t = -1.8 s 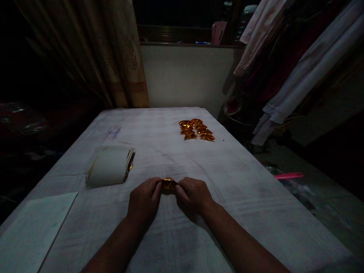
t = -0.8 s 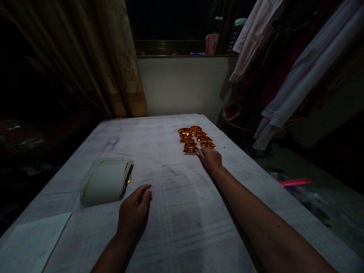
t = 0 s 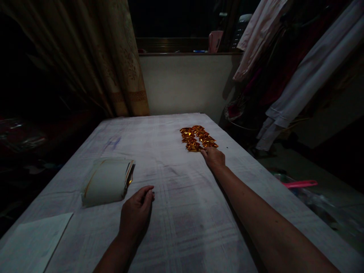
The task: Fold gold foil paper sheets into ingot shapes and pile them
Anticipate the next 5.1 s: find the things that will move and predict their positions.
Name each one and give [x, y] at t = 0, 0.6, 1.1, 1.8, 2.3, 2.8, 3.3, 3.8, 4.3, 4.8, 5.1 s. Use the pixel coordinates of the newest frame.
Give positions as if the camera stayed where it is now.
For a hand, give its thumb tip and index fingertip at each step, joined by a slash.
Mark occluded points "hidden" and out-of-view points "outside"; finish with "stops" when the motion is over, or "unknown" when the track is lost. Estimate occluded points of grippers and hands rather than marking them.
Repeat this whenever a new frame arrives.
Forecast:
pile of gold foil ingots: [198, 136] [198, 136] [200, 136] [202, 137] [194, 139] [196, 141] [200, 139] [202, 137] [203, 139] [204, 139] [212, 135]
left hand: [151, 191]/[153, 188] [155, 175]/[158, 173] [156, 163]/[157, 160] stops
right hand: [202, 151]/[203, 151] [206, 147]/[204, 146] [173, 136]/[172, 133] [176, 131]/[176, 130] [194, 129]/[191, 128] [200, 130]/[200, 130] [196, 135]/[197, 135] [207, 139]/[204, 138] [198, 134]/[197, 131] [198, 130]/[198, 128] [176, 135]/[177, 130]

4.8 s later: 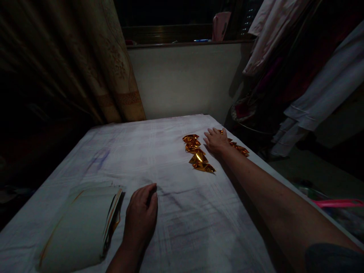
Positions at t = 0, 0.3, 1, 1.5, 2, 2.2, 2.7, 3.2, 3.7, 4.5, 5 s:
folded gold foil ingot: [205, 168] [205, 168] [205, 168] [218, 162] [217, 160] [216, 159] [215, 158] [216, 157] hidden hidden hidden
pile of gold foil ingots: [212, 148] [223, 144] [225, 145] [221, 144] stops
right hand: [204, 138]/[203, 135] [178, 145]/[179, 138] [193, 143]/[193, 140] [184, 168]/[186, 164] [201, 163]/[199, 160] [206, 161]/[201, 155] [216, 165]/[217, 166] [217, 162]/[217, 162] [207, 157]/[206, 153] [211, 155]/[210, 152] [213, 156]/[209, 153]

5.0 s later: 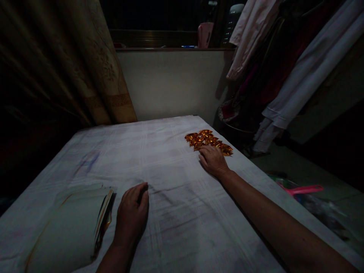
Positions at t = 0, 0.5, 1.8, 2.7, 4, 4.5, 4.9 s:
gold foil paper sheet: [68, 227] [68, 227] [68, 227] [68, 227] [75, 225] [138, 247] [164, 256]
left hand: [145, 192]/[147, 185] [144, 193]/[148, 186] [147, 211]/[150, 202] [146, 211]/[150, 201] [72, 255]/[82, 233] outside/[133, 264] outside
right hand: [200, 154]/[197, 152] [189, 183]/[188, 179] [209, 155]/[205, 148] [210, 169]/[205, 161] [209, 217]/[201, 210] [208, 223]/[199, 206] [189, 241]/[182, 237]

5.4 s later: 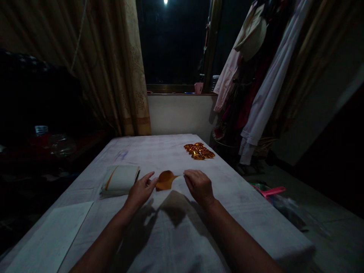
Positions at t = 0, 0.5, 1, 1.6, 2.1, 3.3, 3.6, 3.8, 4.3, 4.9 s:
gold foil paper sheet: [169, 180] [181, 188] [167, 195] [172, 203] [172, 206] [168, 198] [168, 196] [168, 197] [167, 194] [168, 194]
left hand: [158, 178]/[154, 172] [165, 198]/[167, 191] [149, 194]/[158, 187] [172, 205]/[169, 193] [168, 209]/[172, 202] [163, 199]/[165, 194] [163, 195]/[161, 186] [162, 191]/[159, 186] [161, 189]/[158, 192] [161, 189]/[159, 190]
right hand: [186, 177]/[182, 176] [193, 182]/[188, 181] [184, 208]/[180, 209] [185, 201]/[178, 197] [181, 202]/[178, 203] [173, 198]/[170, 188] [174, 193]/[175, 191] [174, 190]/[174, 191] [173, 190]/[177, 194] [174, 185]/[178, 194]

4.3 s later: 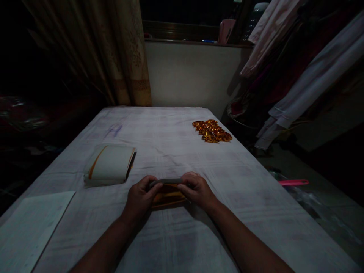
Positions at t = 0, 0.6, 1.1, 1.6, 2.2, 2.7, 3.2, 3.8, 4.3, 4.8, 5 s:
left hand: [161, 184]/[158, 186] [161, 186]/[159, 184] [160, 184]/[160, 186] [160, 185]/[161, 189] [160, 185]/[162, 190] [160, 184]/[162, 187] [160, 186]/[160, 180] [160, 186]/[160, 186] [159, 185]/[158, 185] [156, 180]/[154, 180] [155, 180]/[153, 180]
right hand: [177, 185]/[181, 190] [179, 181]/[184, 191] [182, 185]/[180, 180] [181, 184]/[181, 185] [182, 183]/[181, 185] [181, 183]/[182, 182] [182, 183]/[182, 175] [181, 181]/[181, 177] [180, 182]/[177, 181] [186, 177]/[186, 182] [185, 177]/[183, 177]

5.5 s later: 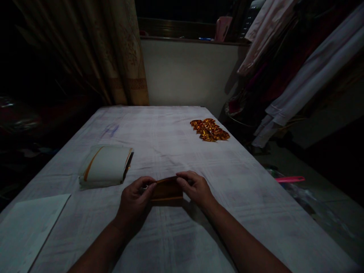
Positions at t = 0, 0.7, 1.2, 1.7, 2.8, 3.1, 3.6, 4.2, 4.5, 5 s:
left hand: [155, 184]/[154, 186] [156, 184]/[155, 186] [155, 184]/[154, 187] [158, 186]/[161, 188] [154, 190]/[162, 186] [156, 195]/[161, 188] [158, 210]/[165, 196] [159, 214]/[165, 199] [159, 216]/[168, 200] [161, 220]/[168, 201]
right hand: [176, 179]/[174, 177] [178, 181]/[176, 184] [178, 181]/[175, 184] [179, 182]/[177, 179] [167, 188]/[169, 187] [166, 192]/[168, 189] [165, 206]/[167, 195] [168, 217]/[165, 198] [168, 219]/[165, 199] [171, 226]/[175, 195]

